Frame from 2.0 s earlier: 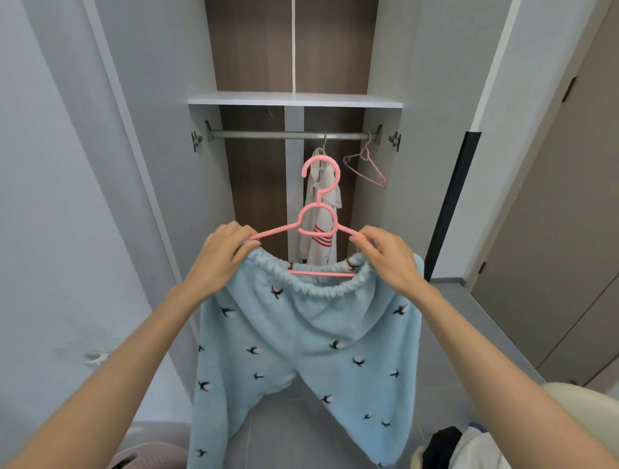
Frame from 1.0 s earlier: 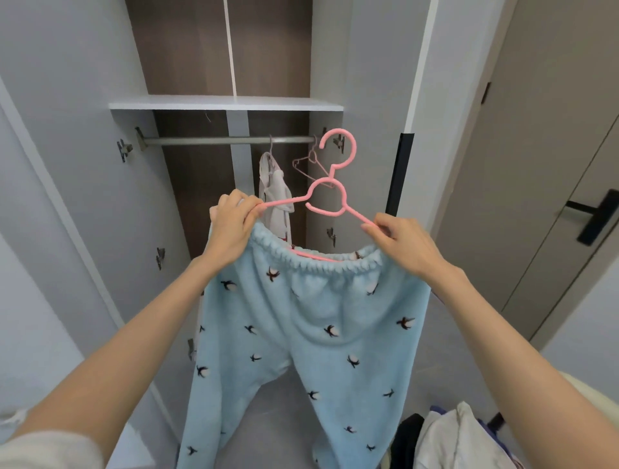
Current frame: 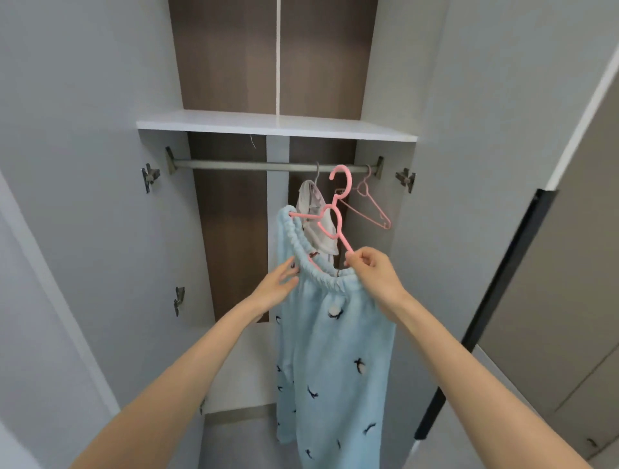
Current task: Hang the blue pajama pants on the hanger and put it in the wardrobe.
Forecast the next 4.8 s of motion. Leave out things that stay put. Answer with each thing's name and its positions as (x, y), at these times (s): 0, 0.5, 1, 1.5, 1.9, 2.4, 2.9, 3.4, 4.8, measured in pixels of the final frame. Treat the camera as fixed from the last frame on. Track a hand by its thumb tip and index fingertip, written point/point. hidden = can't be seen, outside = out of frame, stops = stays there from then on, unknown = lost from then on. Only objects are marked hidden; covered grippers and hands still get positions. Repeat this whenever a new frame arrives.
blue penguin pajama pants: (334, 348) (302, 300) (295, 266) (296, 265) (297, 265) (282, 255) (278, 260) (273, 262) (272, 256)
pink plastic hanger: (330, 220) (299, 193) (291, 176) (289, 186) (295, 183) (282, 178) (280, 187) stops
left hand: (298, 276)/(293, 253) (293, 240)/(289, 227) (290, 207)/(288, 201) (289, 213)/(294, 212) (289, 210)/(292, 206) (277, 201)/(284, 203) (276, 210)/(282, 211) (269, 260)/(270, 250) (264, 267)/(263, 265)
right hand: (347, 254)/(346, 265) (307, 219)/(302, 227) (300, 196)/(298, 204) (297, 206)/(295, 215) (298, 200)/(294, 207) (283, 192)/(278, 196) (279, 199)/(275, 205) (271, 218)/(275, 217) (266, 212)/(274, 211)

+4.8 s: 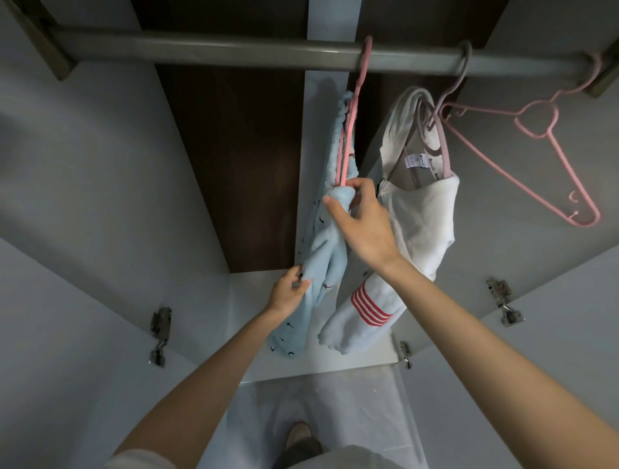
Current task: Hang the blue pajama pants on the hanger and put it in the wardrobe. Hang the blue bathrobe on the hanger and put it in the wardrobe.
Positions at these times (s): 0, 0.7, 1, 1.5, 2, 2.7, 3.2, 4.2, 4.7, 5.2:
blue penguin pajama pants: (322, 251) (325, 275) (322, 297) stops
left hand: (309, 279)/(305, 267) (313, 362)/(299, 327) outside outside unknown
right hand: (327, 195)/(343, 185) (395, 361)/(393, 333) outside unknown

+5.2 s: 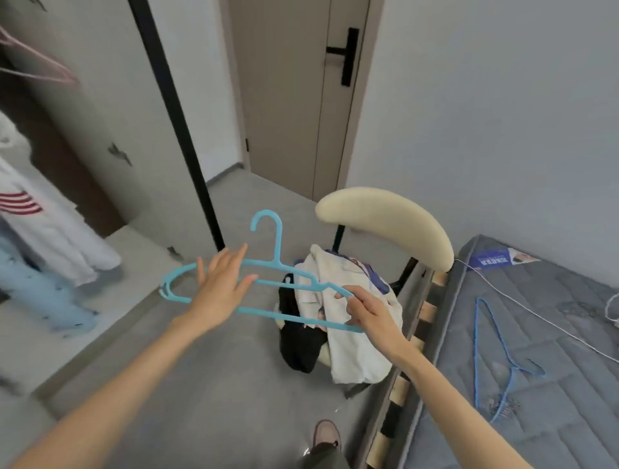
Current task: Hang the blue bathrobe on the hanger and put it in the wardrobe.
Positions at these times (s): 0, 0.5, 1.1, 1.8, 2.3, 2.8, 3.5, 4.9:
light blue plastic hanger: (271, 287) (140, 353) outside outside outside outside outside outside
left hand: (252, 270)/(243, 241) (90, 361)/(101, 348) outside outside outside outside outside outside
right hand: (349, 293)/(332, 295) (204, 319)/(210, 327) (93, 465)/(107, 467) outside outside outside outside outside

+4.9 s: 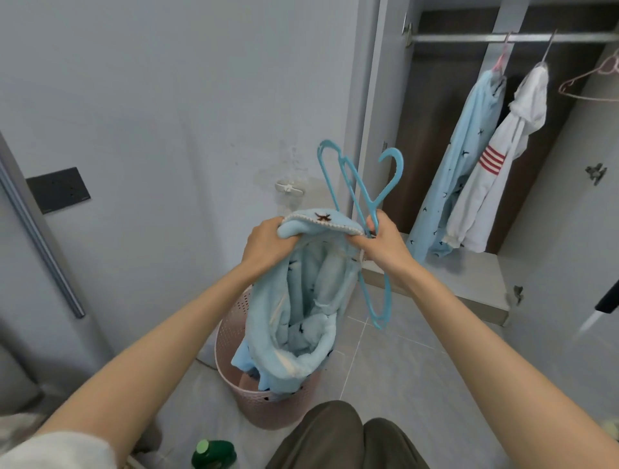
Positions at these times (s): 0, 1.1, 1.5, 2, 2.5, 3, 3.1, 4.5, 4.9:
light blue plastic hanger: (360, 213) (349, 291) (357, 288) (351, 274) (309, 231) (287, 216) (286, 217) (290, 251) (282, 248)
blue penguin bathrobe: (295, 300) (299, 312) (310, 290) (302, 292) (260, 305) (233, 298) (231, 303) (262, 310) (255, 310)
left hand: (298, 230)/(293, 238) (295, 233)/(296, 232) (318, 198)/(319, 195) (311, 217)/(321, 195) (262, 222)/(257, 224) (247, 210)/(239, 220) (244, 210)/(237, 220) (250, 252)/(253, 258) (245, 239)/(236, 255)
right hand: (347, 232)/(366, 228) (356, 270)/(355, 291) (357, 236)/(350, 259) (351, 237)/(350, 262) (351, 236)/(350, 233) (280, 327)/(277, 296) (283, 330)/(277, 299) (326, 240)/(320, 225) (312, 249)/(329, 252)

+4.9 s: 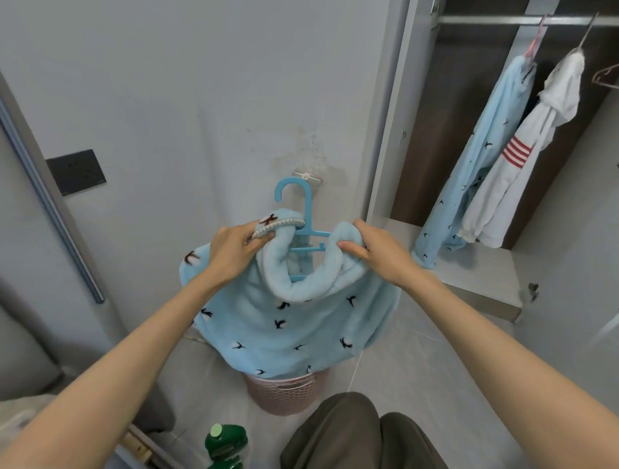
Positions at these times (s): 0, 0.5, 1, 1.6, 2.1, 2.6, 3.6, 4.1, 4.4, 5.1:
light blue plastic hanger: (308, 240) (323, 221) (347, 210) (353, 221) (361, 226) (370, 229) (352, 242) (338, 253) (334, 251) (334, 249)
blue penguin bathrobe: (288, 305) (304, 295) (318, 288) (320, 296) (329, 300) (328, 297) (334, 307) (331, 315) (328, 315) (330, 320)
left hand: (269, 229)/(261, 246) (249, 201)/(253, 215) (246, 206)/(250, 199) (240, 206)/(246, 199) (237, 205)/(243, 204) (264, 214)/(267, 213) (299, 204)/(305, 213) (297, 218)/(282, 194) (282, 201)/(279, 219) (280, 257)/(282, 217)
right hand: (338, 242)/(355, 246) (343, 222)/(360, 231) (364, 212)/(379, 221) (372, 226)/(388, 235) (380, 231)/(396, 240) (387, 236)/(402, 252) (371, 247)/(388, 251) (359, 257)/(376, 259) (356, 255)/(373, 255) (362, 251)/(378, 251)

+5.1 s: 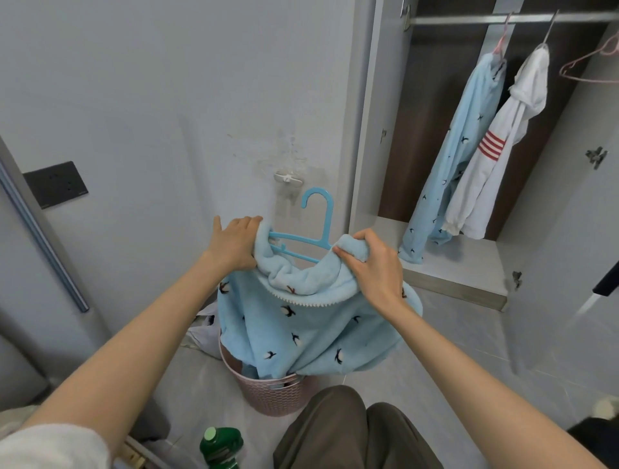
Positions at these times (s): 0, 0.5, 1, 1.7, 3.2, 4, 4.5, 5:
light blue plastic hanger: (311, 246) (312, 247) (314, 241) (313, 242) outside (558, 190) (522, 127) outside
blue penguin bathrobe: (309, 314) (302, 314) (296, 307) (293, 310) outside (512, 291) (510, 205) (614, 40)
left hand: (260, 257)/(261, 218) (301, 237)/(297, 257) (307, 229)/(304, 247) (307, 230)/(300, 250) outside (545, 174)/(544, 180) (499, 119)/(502, 122) outside
right hand: (335, 246)/(352, 245) (338, 240)/(351, 240) (329, 278)/(322, 267) (325, 293)/(320, 284) outside (568, 196)/(567, 218) (528, 135)/(543, 141) outside

